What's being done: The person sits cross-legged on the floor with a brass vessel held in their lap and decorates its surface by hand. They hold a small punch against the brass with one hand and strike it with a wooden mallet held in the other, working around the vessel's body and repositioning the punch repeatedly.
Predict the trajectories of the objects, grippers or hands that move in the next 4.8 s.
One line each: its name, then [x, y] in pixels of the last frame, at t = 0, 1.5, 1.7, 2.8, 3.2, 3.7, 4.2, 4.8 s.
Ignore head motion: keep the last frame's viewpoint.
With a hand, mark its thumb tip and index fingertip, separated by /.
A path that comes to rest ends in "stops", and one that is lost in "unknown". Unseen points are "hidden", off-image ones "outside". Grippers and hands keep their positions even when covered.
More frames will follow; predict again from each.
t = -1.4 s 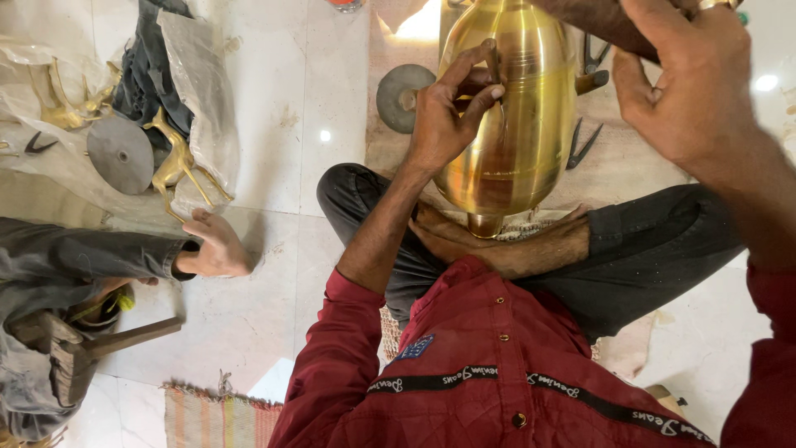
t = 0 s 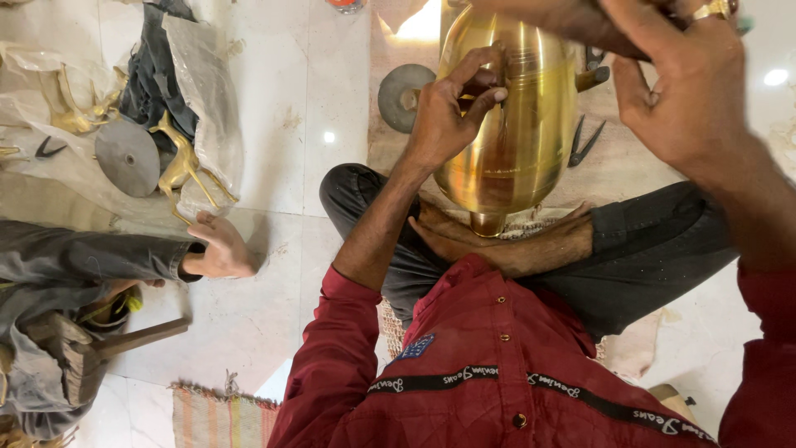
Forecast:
small metal punch: [499, 75] [506, 87] [505, 89] [500, 89] [504, 95] [504, 100] [506, 92] [514, 87]
flat wooden mallet stick: [585, 21] [598, 39] [550, 36] [572, 81] [566, 76] [548, 61] [559, 47] [610, 59]
left hand: [501, 96]/[496, 49] [504, 106]/[502, 61] [504, 105]/[503, 56] [499, 108]/[495, 68] [504, 109]/[503, 65] [504, 111]/[502, 73] [506, 107]/[505, 62] [507, 108]/[513, 60]
right hand: [634, 61]/[610, 1] [610, 73]/[591, 25] [623, 67]/[597, 24] [601, 127]/[612, 81] [606, 121]/[610, 78] [618, 104]/[606, 58] [617, 95]/[610, 36] [620, 112]/[614, 63]

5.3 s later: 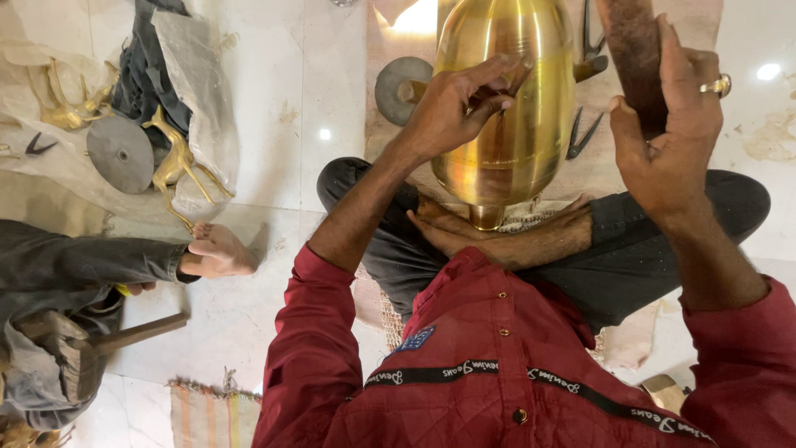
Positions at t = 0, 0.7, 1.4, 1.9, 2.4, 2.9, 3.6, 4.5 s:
small metal punch: [516, 82] [520, 86] [522, 92] [518, 98] [518, 100] [524, 102] [529, 104] [533, 112]
flat wooden mallet stick: [634, 56] [599, 66] [596, 76] [634, 78] [628, 86] [607, 90] [603, 93] [655, 118]
left hand: [505, 102]/[516, 57] [505, 107]/[521, 69] [506, 109]/[521, 77] [505, 115]/[523, 81] [505, 118]/[523, 83] [501, 117]/[526, 81] [503, 115]/[538, 79] [515, 128]/[548, 92]
right hand: [619, 107]/[627, 52] [617, 120]/[634, 68] [616, 129]/[645, 70] [618, 136]/[664, 85] [619, 140]/[650, 99] [613, 141]/[637, 100] [619, 161]/[655, 116] [612, 173]/[628, 131]

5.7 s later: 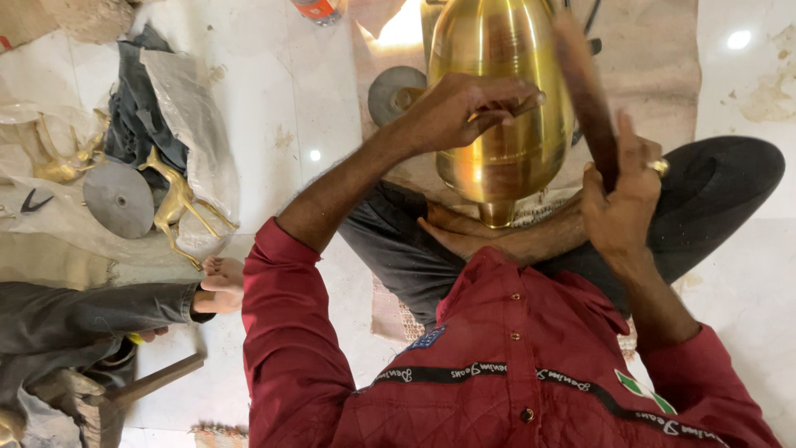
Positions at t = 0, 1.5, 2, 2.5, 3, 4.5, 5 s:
small metal punch: [525, 106] [527, 109] [524, 110] [519, 115] [526, 110] [533, 119] [530, 125]
flat wooden mallet stick: [588, 100] [597, 104] [612, 106] [604, 103] [621, 103] [616, 124] [611, 137]
left hand: [516, 120]/[538, 80] [512, 130]/[538, 93] [509, 129]/[535, 97] [508, 132]/[529, 97] [509, 128]/[533, 94] [520, 133]/[549, 98] [517, 137]/[546, 111]
right hand: [591, 172]/[619, 121] [602, 166]/[638, 125] [600, 164]/[641, 127] [603, 171]/[641, 131] [600, 168]/[628, 128] [606, 176]/[644, 138] [600, 184]/[638, 146]

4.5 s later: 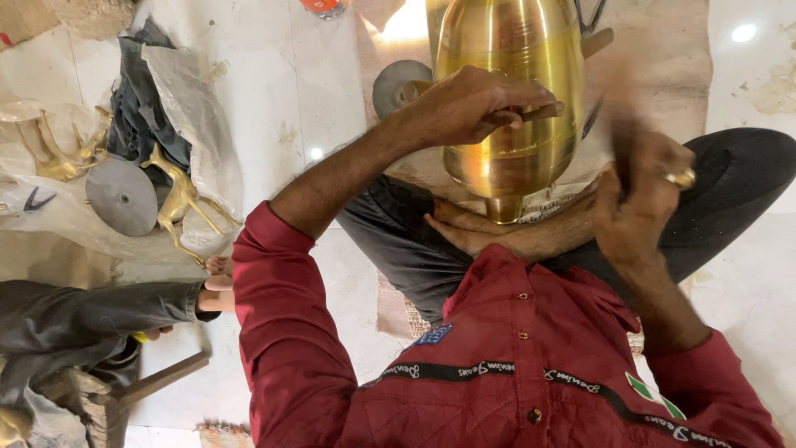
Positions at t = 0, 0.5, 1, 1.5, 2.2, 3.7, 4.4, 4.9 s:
small metal punch: [540, 113] [537, 120] [535, 125] [536, 126] [538, 132] [529, 146] [530, 151] [531, 155]
flat wooden mallet stick: [624, 118] [620, 132] [581, 118] [579, 118] [620, 148] [585, 153] [577, 165] [581, 157]
left hand: [527, 129]/[557, 92] [523, 133]/[553, 105] [523, 134]/[556, 111] [521, 129]/[555, 116] [520, 132]/[556, 123] [525, 149]/[544, 144] [518, 147]/[535, 147] [522, 147]/[538, 149]
right hand: [614, 171]/[654, 132] [608, 180]/[647, 141] [608, 180]/[637, 145] [605, 179]/[633, 143] [604, 185]/[644, 161] [600, 201]/[630, 171] [606, 208]/[625, 187] [605, 211]/[631, 184]

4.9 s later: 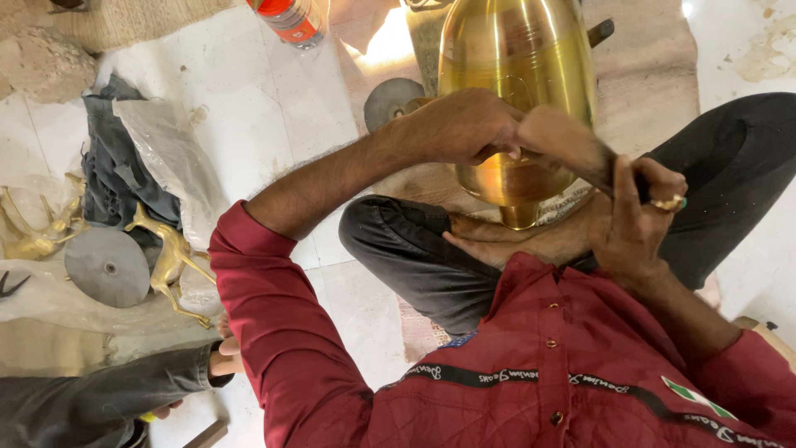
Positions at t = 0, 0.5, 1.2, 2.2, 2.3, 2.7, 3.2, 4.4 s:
small metal punch: [530, 154] [528, 152] hidden hidden hidden [431, 56] [525, 29] [549, 70]
flat wooden mallet stick: [578, 149] [577, 147] [566, 156] [561, 171] [580, 142] [632, 119] [583, 125] [584, 114]
left hand: [519, 148]/[536, 148] [516, 147]/[536, 146] [508, 151]/[529, 147] [495, 148]/[538, 144] [500, 133]/[535, 129] [440, 78]/[439, 49] [517, 53]/[532, 17] [523, 80]/[551, 62]
right hand: [610, 198]/[636, 168] [609, 191]/[638, 166] [602, 188]/[620, 162] [598, 197]/[622, 164] [602, 191]/[632, 153] [599, 190]/[628, 147] [573, 189]/[591, 145] [583, 178]/[605, 130]

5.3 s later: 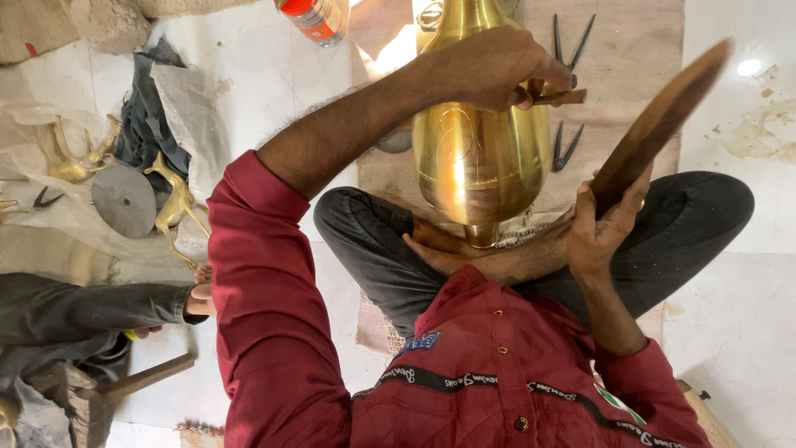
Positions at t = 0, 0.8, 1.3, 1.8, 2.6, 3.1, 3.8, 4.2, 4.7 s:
small metal punch: [557, 98] [564, 89] [560, 84] [556, 88] [558, 76] [555, 68] [546, 63] [543, 65] [538, 60]
flat wooden mallet stick: [653, 127] [632, 105] [660, 98] [633, 107] [680, 77] [683, 68] [662, 60] [607, 49] [607, 42]
left hand: [533, 99]/[547, 93] [538, 92]/[561, 82] [534, 86]/[556, 75] [530, 92]/[557, 77] [529, 86]/[563, 64] [524, 77]/[562, 53] [518, 75]/[551, 40] [520, 75]/[552, 42] [517, 73]/[545, 35]
right hand: [586, 188]/[627, 158] [598, 173]/[645, 134] [611, 170]/[662, 132] [598, 171]/[647, 126] [618, 148]/[655, 101] [625, 135]/[660, 85] [637, 116]/[678, 65] [635, 111]/[661, 59] [639, 100]/[665, 49]

